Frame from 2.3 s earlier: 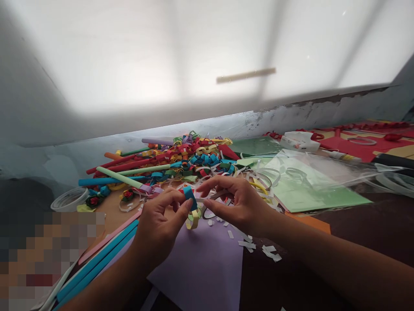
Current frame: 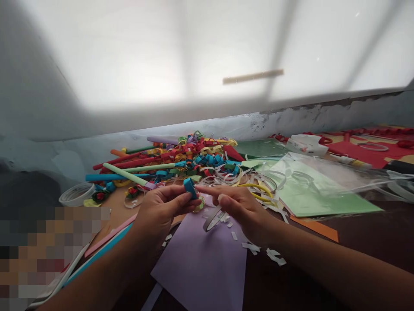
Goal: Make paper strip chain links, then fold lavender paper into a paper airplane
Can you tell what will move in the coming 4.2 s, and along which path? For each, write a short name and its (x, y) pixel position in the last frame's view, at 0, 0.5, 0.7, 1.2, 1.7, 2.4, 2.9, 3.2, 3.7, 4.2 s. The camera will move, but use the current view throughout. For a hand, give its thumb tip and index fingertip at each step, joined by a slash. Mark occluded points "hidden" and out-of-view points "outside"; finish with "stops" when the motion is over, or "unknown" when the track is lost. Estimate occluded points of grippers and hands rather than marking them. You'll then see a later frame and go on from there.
multicolored paper chain: (195, 199) (188, 195) (191, 198) (193, 198) (188, 194) (193, 185) (199, 186) (196, 184) (202, 191) (193, 200)
thin white tape roll: (215, 218) (209, 220) (211, 217) (220, 204) (212, 199) (213, 210) (214, 217) (215, 215) (217, 213) hidden
left hand: (198, 192)/(195, 190) (195, 190)/(190, 187) (194, 189)/(188, 189) (196, 192)/(190, 198) (186, 184)/(185, 191) (191, 189)/(191, 191) (196, 209)/(193, 190) (174, 195)/(186, 182) (193, 207)/(198, 192) (191, 207)/(202, 199)
right hand: (217, 198)/(191, 191) (187, 236)/(189, 184) (194, 230)/(187, 186) (216, 204)/(207, 205) (214, 196)/(200, 187) (202, 215)/(197, 214) (200, 212)/(199, 205) (205, 199)/(209, 210) (216, 173)/(229, 194) (193, 222)/(196, 222)

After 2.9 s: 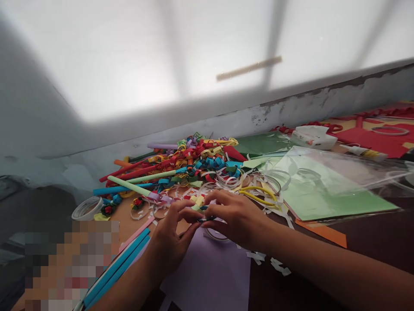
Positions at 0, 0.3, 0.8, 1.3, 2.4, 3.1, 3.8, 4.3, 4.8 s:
multicolored paper chain: (197, 204) (194, 203) (201, 210) (190, 230) (189, 230) (191, 208) stops
thin white tape roll: (217, 229) (218, 226) (219, 228) hidden (213, 223) (219, 216) (216, 199) (215, 206) (222, 214)
pink paper strip: (135, 236) (135, 236) (135, 236) (135, 236) (127, 280) (153, 258) (183, 233) (199, 253) (210, 261)
lavender paper strip: hidden hidden hidden hidden hidden (145, 257) (132, 254) stops
left hand: (198, 224)/(193, 205) (176, 210)/(187, 195) (195, 221)/(199, 205) (192, 224)/(203, 216) (150, 243)/(149, 240) (162, 211)/(170, 205) (196, 205)/(202, 212) (203, 210)/(203, 215) (211, 216)/(209, 223)
right hand: (202, 227)/(201, 219) (206, 213)/(211, 223) (213, 190)/(230, 207) (192, 249)/(197, 242) (198, 256)/(199, 255) (222, 225)/(209, 220) (215, 198)/(208, 195) (211, 202)/(210, 205) (203, 215)/(208, 217)

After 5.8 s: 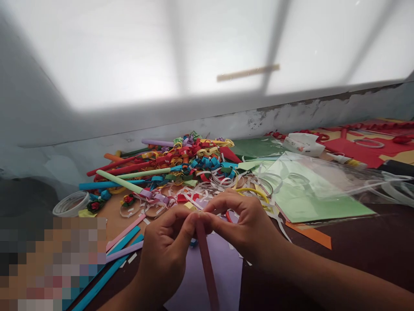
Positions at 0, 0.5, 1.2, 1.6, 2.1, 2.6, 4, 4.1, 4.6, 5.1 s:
thin white tape roll: (224, 216) (226, 217) (223, 223) (221, 215) (220, 206) (217, 220) (220, 216) (220, 217) (220, 218) (223, 216)
pink paper strip: (207, 263) (210, 264) (218, 262) (216, 264) (217, 251) (202, 259) (213, 263) (214, 264) (206, 265) (213, 253)
left hand: (200, 214)/(206, 227) (198, 215)/(203, 227) (204, 218)/(209, 234) (199, 212)/(202, 228) (194, 205)/(197, 216) (201, 219)/(197, 200) (202, 223)/(204, 212) (200, 220)/(203, 217) (195, 219)/(192, 209) (196, 219)/(202, 234)
right hand: (199, 217)/(200, 222) (202, 213)/(204, 220) (201, 217)/(203, 220) (208, 220)/(202, 221) (214, 188)/(208, 185) (207, 221)/(202, 179) (203, 217)/(200, 180) (202, 219)/(198, 182) (205, 222)/(197, 189) (200, 221)/(201, 222)

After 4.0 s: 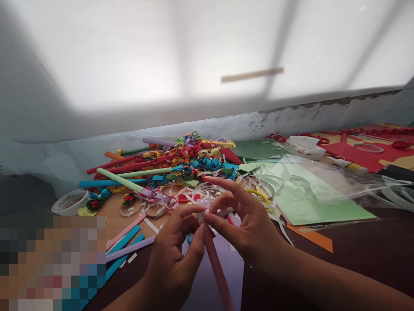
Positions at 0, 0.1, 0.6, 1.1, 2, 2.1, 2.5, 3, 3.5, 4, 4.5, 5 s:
thin white tape roll: (225, 216) (225, 217) (225, 218) (228, 217) (239, 228) (232, 220) hidden hidden hidden hidden hidden hidden
pink paper strip: (217, 264) (218, 264) (210, 266) (217, 254) (214, 250) (218, 249) (211, 245) (198, 215) (201, 208) (202, 214) (208, 212) (211, 210)
left hand: (205, 224)/(207, 213) (203, 220)/(206, 217) (198, 219)/(195, 208) (199, 219)/(205, 235) (189, 200)/(193, 217) (191, 201)/(196, 219) (190, 200)/(192, 216) (204, 210)/(200, 220) (203, 210)/(205, 211) (204, 220)/(212, 215) (206, 221)/(212, 221) (206, 219)/(210, 217)
right hand: (207, 217)/(204, 179) (206, 219)/(202, 182) (208, 222)/(202, 189) (203, 222)/(205, 222) (225, 211)/(225, 178) (217, 233)/(231, 159) (224, 188)/(215, 161) (201, 221)/(195, 214) (211, 209)/(199, 208) (211, 220)/(201, 215) (213, 210)/(207, 212) (217, 205)/(211, 208)

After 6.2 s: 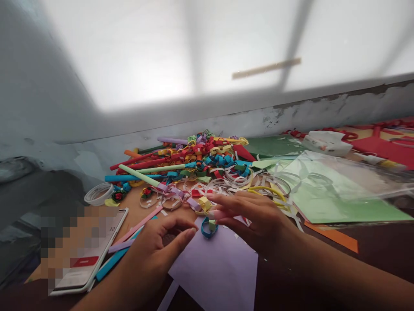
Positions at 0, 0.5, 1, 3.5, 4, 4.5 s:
pink paper strip: (219, 214) (219, 197) (221, 206) hidden (218, 201) (238, 178)
left hand: (197, 225)/(200, 229) (218, 202)/(224, 203) (216, 211)/(227, 211) unknown
right hand: (219, 216)/(207, 201) (225, 203)/(216, 199) (230, 210)/(218, 208) unknown

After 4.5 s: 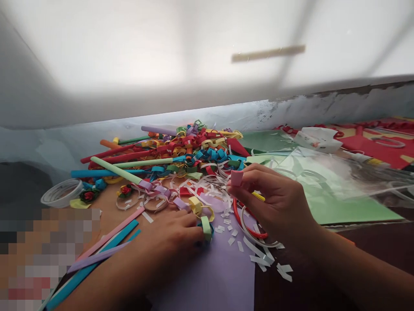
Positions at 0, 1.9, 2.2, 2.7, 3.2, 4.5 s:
multicolored paper chain: (197, 209) (203, 227) (211, 215) (212, 219) (206, 210) (206, 213)
pink paper strip: (237, 179) (210, 222) (221, 233) (223, 239) (220, 233) (218, 237)
left hand: (199, 235)/(200, 245) (213, 234)/(212, 249) (210, 229)/(210, 258) (214, 230)/(207, 259) (221, 239)/(207, 247) (223, 234)/(208, 250)
right hand: (231, 185)/(231, 191) (221, 214)/(227, 241) (218, 228)/(240, 245) (225, 231)/(238, 249) (229, 230)/(234, 241) (226, 232)/(229, 247)

